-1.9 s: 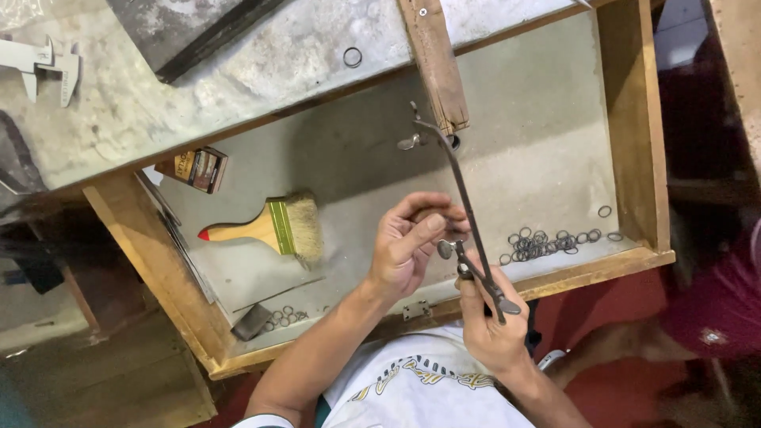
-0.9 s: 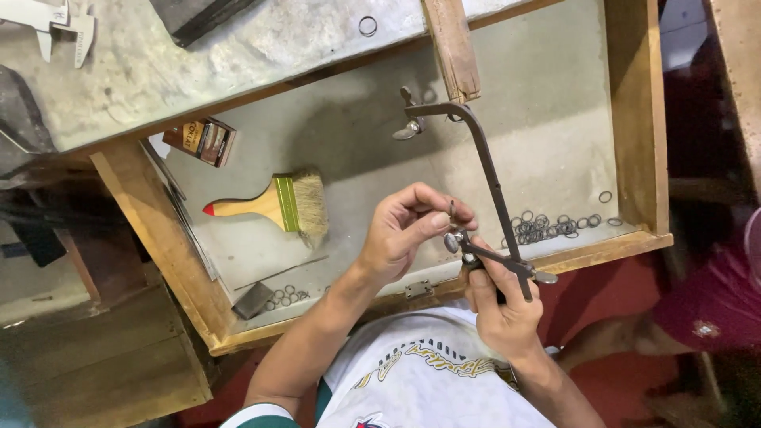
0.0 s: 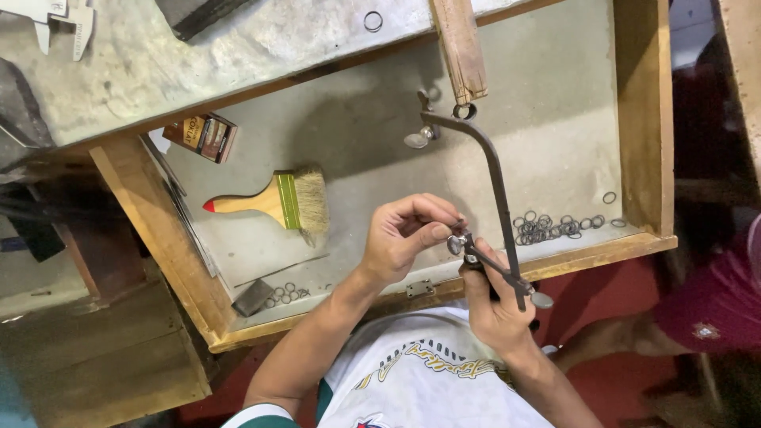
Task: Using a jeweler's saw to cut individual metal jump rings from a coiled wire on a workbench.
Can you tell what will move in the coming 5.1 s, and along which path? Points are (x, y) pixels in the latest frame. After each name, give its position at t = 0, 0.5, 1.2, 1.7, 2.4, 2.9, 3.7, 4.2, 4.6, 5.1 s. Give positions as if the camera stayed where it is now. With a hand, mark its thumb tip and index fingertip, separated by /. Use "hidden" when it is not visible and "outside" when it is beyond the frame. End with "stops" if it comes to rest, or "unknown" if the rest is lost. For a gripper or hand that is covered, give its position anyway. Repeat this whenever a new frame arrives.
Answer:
jeweler's saw: (502, 202) (525, 188) (517, 201) (700, 192) (605, 162) (603, 153) stops
dark wire coil: (464, 111) (464, 111) (464, 111) (464, 111) (464, 111) (464, 111) (496, 224) (498, 237) stops
metal jump ring: (373, 20) (373, 20) (373, 20) (373, 20) (375, 23) (420, 129) (477, 222) (480, 236) stops
left hand: (447, 230)/(450, 223) (441, 229)/(445, 227) (454, 231)/(449, 232) (546, 227)/(548, 184) (373, 43)/(368, 24) (420, 140)/(417, 130) (475, 231)/(475, 221) (478, 249)/(477, 238) stops
right hand: (472, 272)/(478, 245) (474, 273)/(473, 240) (475, 273)/(477, 240) (558, 280)/(575, 244) (570, 244)/(592, 226) (437, 121)/(479, 102) (496, 232)/(499, 206) (502, 245)/(509, 221) (500, 247)/(504, 228) (499, 247)/(504, 228)

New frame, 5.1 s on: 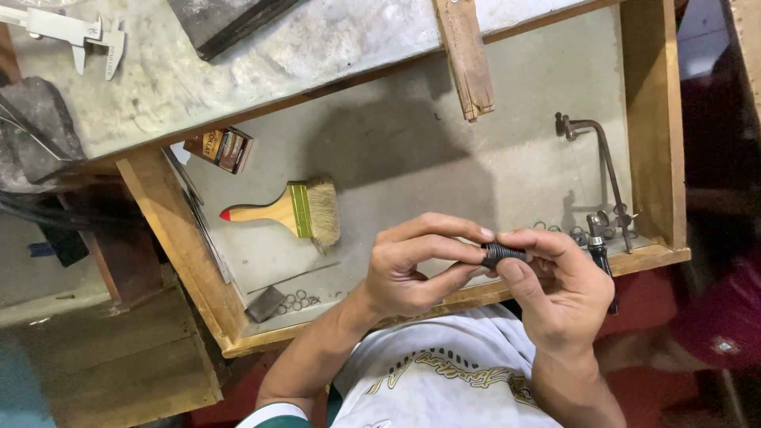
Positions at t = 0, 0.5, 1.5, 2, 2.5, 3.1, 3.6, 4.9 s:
dark wire coil: (505, 254) (502, 257) (497, 256) (497, 256) (496, 255) (483, 245) (469, 252) (488, 242)
left hand: (482, 262)/(483, 254) (476, 262)/(480, 258) (472, 260)/(474, 257) (480, 264)/(476, 261) (478, 261)/(477, 260) (462, 253)/(462, 248) (447, 259)/(447, 256) (469, 254)/(466, 245)
right hand: (508, 260)/(513, 242) (503, 263)/(508, 243) (498, 261)/(503, 241) (498, 264)/(500, 243) (494, 265)/(500, 240) (555, 186)/(541, 170) unknown

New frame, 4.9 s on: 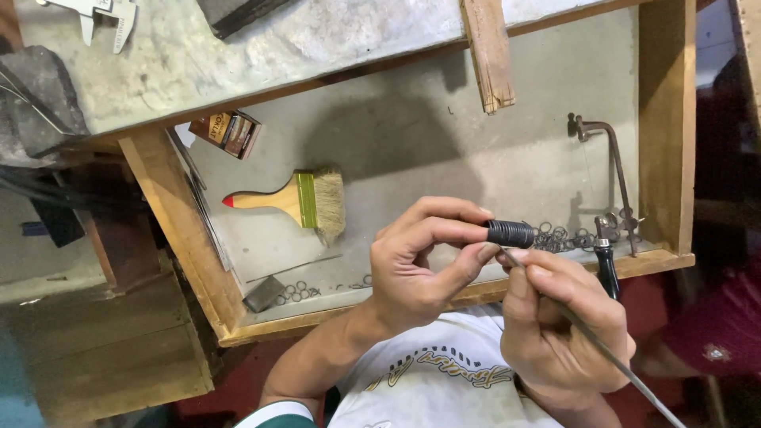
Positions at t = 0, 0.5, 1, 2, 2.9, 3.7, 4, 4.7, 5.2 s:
dark wire coil: (511, 233) (516, 235) (515, 236) (512, 224) (501, 253) (488, 313) (486, 309) stops
long thin metal tool: (601, 347) (605, 348) (608, 350) (614, 329) outside hidden hidden hidden hidden
left hand: (489, 245)/(485, 236) (493, 249)/(489, 239) (493, 249)/(489, 238) (489, 238)/(489, 230) (480, 263)/(477, 252) (463, 300)/(473, 296) (463, 296)/(472, 292) stops
right hand: (521, 269)/(544, 274) (524, 268)/(548, 277) (524, 267)/(548, 274) (530, 252)/(544, 260) outside (460, 316)/(505, 300) (459, 316)/(505, 298) (455, 312)/(500, 295) (458, 309)/(502, 292)

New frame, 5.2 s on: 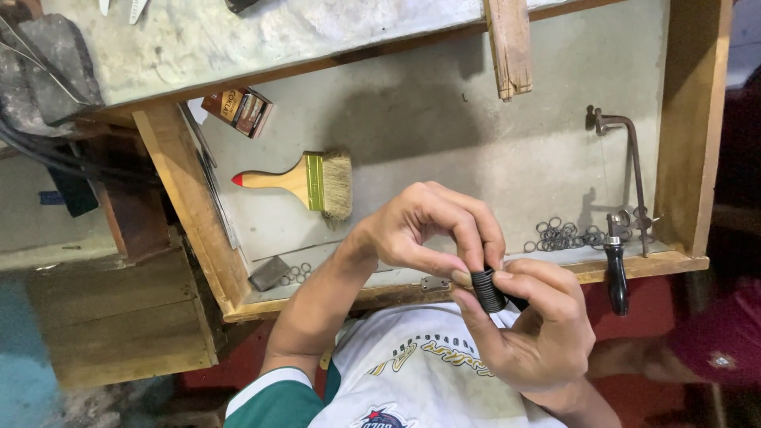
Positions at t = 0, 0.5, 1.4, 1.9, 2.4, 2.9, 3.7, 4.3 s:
jeweler's saw: (637, 175) (637, 175) (637, 175) (637, 175) (637, 175) (637, 175) (719, 123) (694, 131)
dark wire coil: (489, 290) (507, 254) (510, 245) (517, 237) (515, 228) (518, 197) (501, 152) (500, 121)
metal jump ring: hidden hidden hidden (477, 134) (435, 58) outside stops
left hand: (464, 274)/(474, 270) (496, 246)/(504, 242) (499, 237)/(507, 231) (472, 137)/(474, 131) (471, 59)/(465, 62) (513, 196)/(511, 169) (495, 146)/(496, 137) (487, 123)/(492, 112)
right hand: (461, 294)/(508, 278) (481, 260)/(530, 240) (490, 250)/(534, 231) (501, 242)/(540, 231) (511, 240)/(531, 219) (597, 220)/(635, 212) (495, 173)/(529, 152) (494, 127)/(521, 123)

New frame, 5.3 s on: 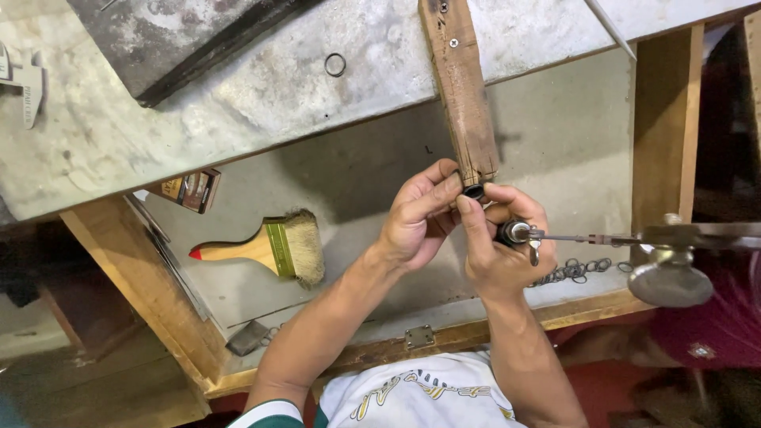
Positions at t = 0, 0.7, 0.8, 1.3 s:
jeweler's saw: (690, 241) (710, 262) (678, 283) (482, 198)
right hand: (465, 193)/(493, 187) (525, 273)/(552, 220) (519, 286)/(559, 254) (494, 252)/(493, 229)

